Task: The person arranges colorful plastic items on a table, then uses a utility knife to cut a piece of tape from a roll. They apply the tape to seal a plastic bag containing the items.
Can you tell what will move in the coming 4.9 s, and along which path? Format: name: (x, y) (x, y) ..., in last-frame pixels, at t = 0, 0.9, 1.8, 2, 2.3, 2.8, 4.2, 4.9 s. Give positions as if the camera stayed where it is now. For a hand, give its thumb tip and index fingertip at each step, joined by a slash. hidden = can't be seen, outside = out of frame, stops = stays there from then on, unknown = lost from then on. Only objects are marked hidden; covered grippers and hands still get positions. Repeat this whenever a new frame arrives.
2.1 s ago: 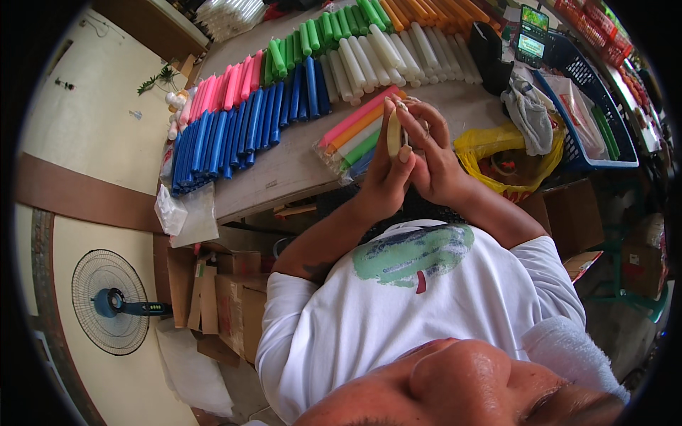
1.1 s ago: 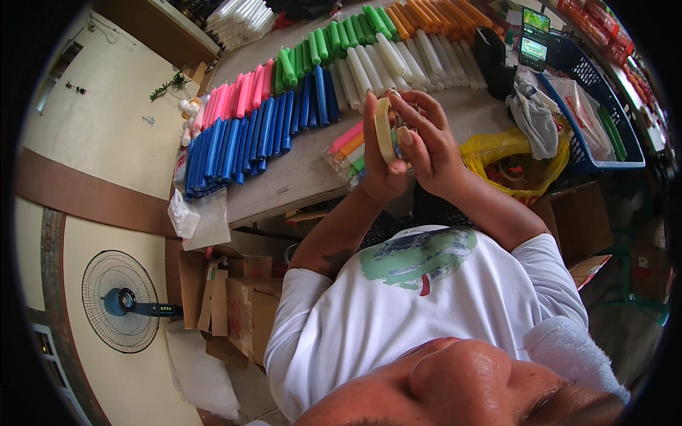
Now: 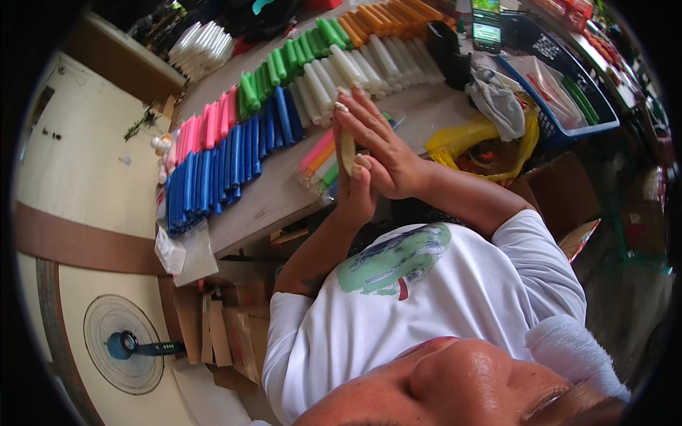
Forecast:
roll of clear tape on a plastic hub: (348, 149) (373, 143) (348, 148) (342, 145) (330, 143) (342, 144) (340, 147) (335, 150)
grey-white cloth: (498, 102) (442, 115) (449, 114) stops
red utility knife: hidden (496, 91) (496, 91) (496, 91) (495, 86) (496, 87) (393, 155) (392, 150)
left hand: (349, 165)/(348, 120) (364, 139)/(373, 118) (330, 145)/(342, 125) (312, 136)/(333, 124) (307, 139)/(328, 131) (309, 143)/(333, 127) (320, 159)/(326, 133) (302, 164)/(330, 140)
right hand: (357, 164)/(338, 112) (442, 113)/(445, 99) (502, 94)/(501, 84) (500, 95)/(501, 83) (503, 95)/(507, 79) (497, 96)/(505, 94) (408, 165)/(391, 136) (409, 161)/(391, 131)

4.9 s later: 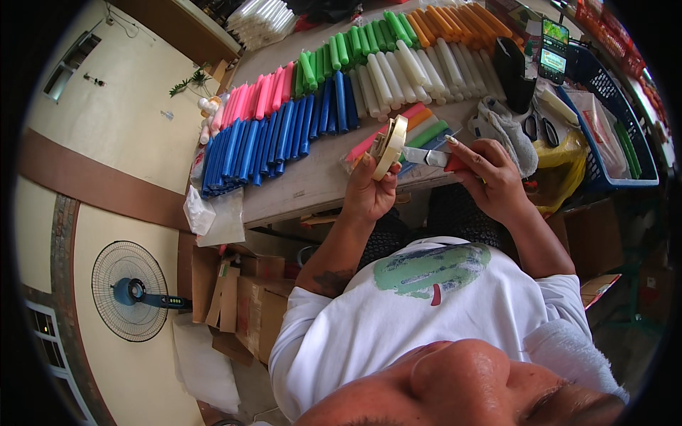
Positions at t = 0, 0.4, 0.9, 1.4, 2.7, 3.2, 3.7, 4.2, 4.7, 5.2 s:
roll of clear tape on a plastic hub: (389, 147) (398, 151) (404, 165) (396, 162) (405, 161) (402, 160) (398, 157) stops
red utility knife: (448, 161) (448, 162) (445, 169) (446, 185) (445, 177) (443, 175) (441, 171) (455, 151) (446, 171) (447, 168)
left hand: (354, 154)/(385, 136) (357, 156)/(403, 138) (398, 191)/(400, 130) (410, 194)/(390, 134) (422, 195)/(405, 138) (422, 192)/(398, 137) (421, 183)/(389, 135) (420, 184)/(384, 135) (418, 184)/(386, 133) (421, 189)/(389, 135)
right hand: (460, 175)/(450, 141) (459, 177)/(451, 144) (455, 180)/(445, 152) (462, 194)/(448, 173) (460, 189)/(449, 168) (454, 188)/(445, 166) (456, 183)/(445, 161) (465, 168)/(457, 146) (461, 182)/(451, 162) (462, 179)/(452, 158)

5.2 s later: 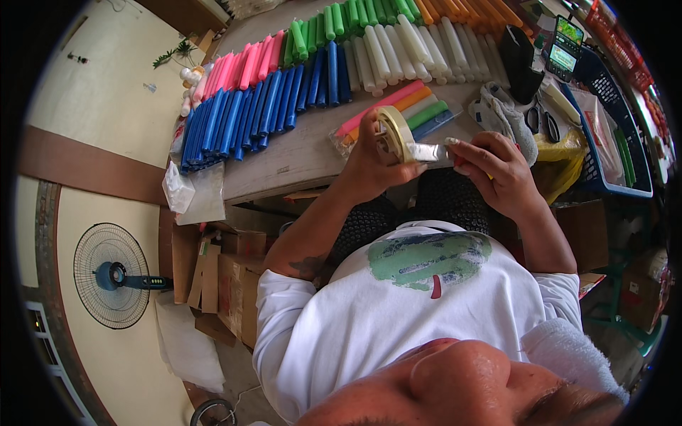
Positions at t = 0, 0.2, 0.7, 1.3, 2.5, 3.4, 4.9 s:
roll of clear tape on a plastic hub: (393, 134) (403, 142) (400, 137) (402, 139) (406, 142) (414, 153) (402, 159)
left hand: (416, 172)/(384, 112) (423, 178)/(391, 115) (420, 177)/(389, 114) (423, 181)/(399, 118) (421, 180)/(402, 117) (426, 189)/(411, 122) (387, 167)/(417, 128)
right hand: (462, 166)/(454, 143) (467, 163)/(459, 139) (454, 174)/(444, 150) (458, 171)/(448, 150) (461, 174)/(452, 154) (466, 167)/(458, 146) (456, 174)/(437, 143)

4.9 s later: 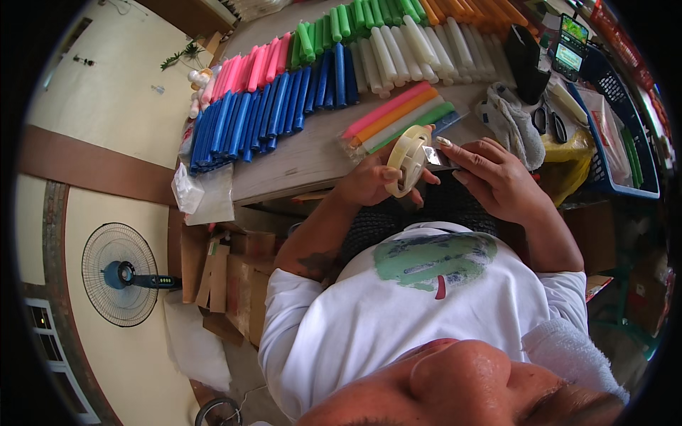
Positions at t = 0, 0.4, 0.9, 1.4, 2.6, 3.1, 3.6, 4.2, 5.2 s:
roll of clear tape on a plastic hub: (409, 161) (410, 169) (411, 169) (411, 169) (413, 164) (416, 157) (426, 146) (464, 128) (529, 30)
red utility knife: (445, 159) (440, 153) (438, 155) (438, 154) (436, 155) (437, 150) (479, 139) (478, 132) (540, 28)
left hand: (394, 169)/(425, 129) (383, 157)/(429, 131) (385, 159)/(430, 134) (387, 159)/(431, 134) (412, 175)/(426, 132) (421, 178)/(429, 132) (435, 171)/(428, 117) (472, 156)/(454, 104) (538, 53)/(519, 9)
right hand: (463, 176)/(443, 145) (461, 173)/(433, 154) (461, 174)/(433, 155) (463, 172)/(433, 154) (465, 177)/(438, 160) (457, 176)/(433, 154) (461, 162)/(462, 122) (479, 141)/(474, 117) (543, 32)/(542, 23)

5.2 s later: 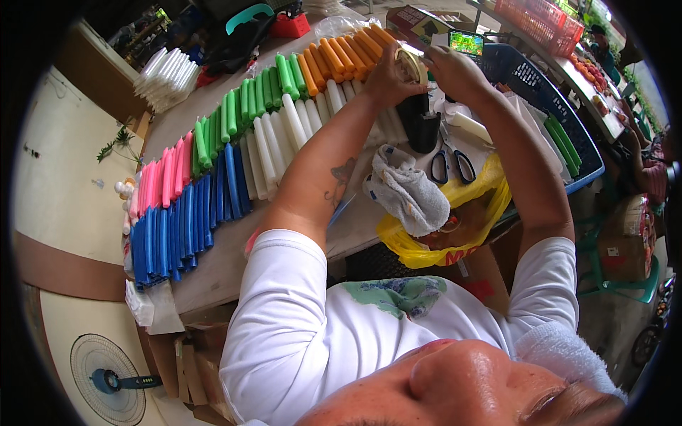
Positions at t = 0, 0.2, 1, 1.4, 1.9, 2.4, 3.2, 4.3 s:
roll of clear tape on a plastic hub: (410, 68) (414, 71) (417, 88) (414, 86) (414, 86) hidden hidden (419, 81)
red utility knife: (426, 58) (431, 64) (433, 91) (445, 152) (453, 158) stops
left hand: (428, 89)/(400, 44) (430, 95)/(410, 47) (417, 116)/(409, 75) (381, 118)/(371, 93) (290, 217)/(280, 188) (267, 251)/(256, 234) (269, 260)/(255, 246) (268, 257)/(252, 243)
right hand: (428, 62)/(426, 51) (432, 70)/(432, 62) (433, 97)/(435, 92) (443, 156)/(446, 135) (443, 101)/(450, 99) (396, 62)/(419, 57) (416, 54)/(433, 54) (428, 79)/(433, 99)

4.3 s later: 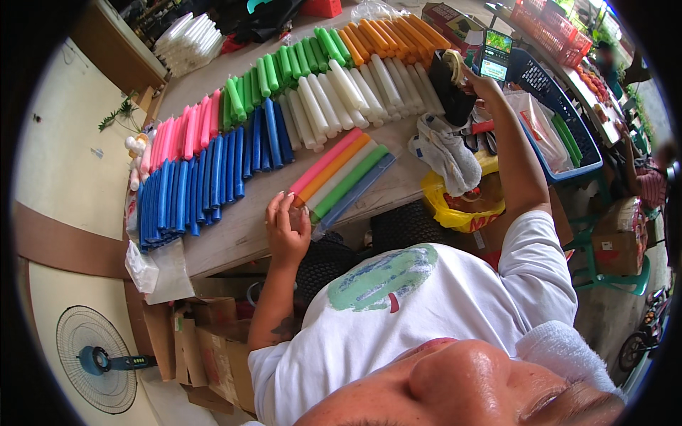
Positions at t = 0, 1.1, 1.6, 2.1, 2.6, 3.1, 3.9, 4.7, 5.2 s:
grey-white cloth: (447, 153) (447, 153) (447, 153) (447, 153) (447, 153) (447, 153) (555, 161) (518, 146) (516, 151)
left hand: (304, 211)/(291, 193) (300, 215)/(287, 197) (216, 349)/(129, 335) (257, 404)/outside outside (213, 305)/(109, 242) (341, 196)/(313, 163) (350, 191)/(319, 156) (349, 188)/(317, 155)
right hand: (460, 67)/(461, 85) (486, 116)/(484, 113) (483, 185)/(488, 186) (475, 192)/(482, 186) (589, 217)/(570, 179) (443, 141)/(438, 109) (578, 150)/(580, 141) (514, 140)/(523, 127) (486, 126)/(489, 128)

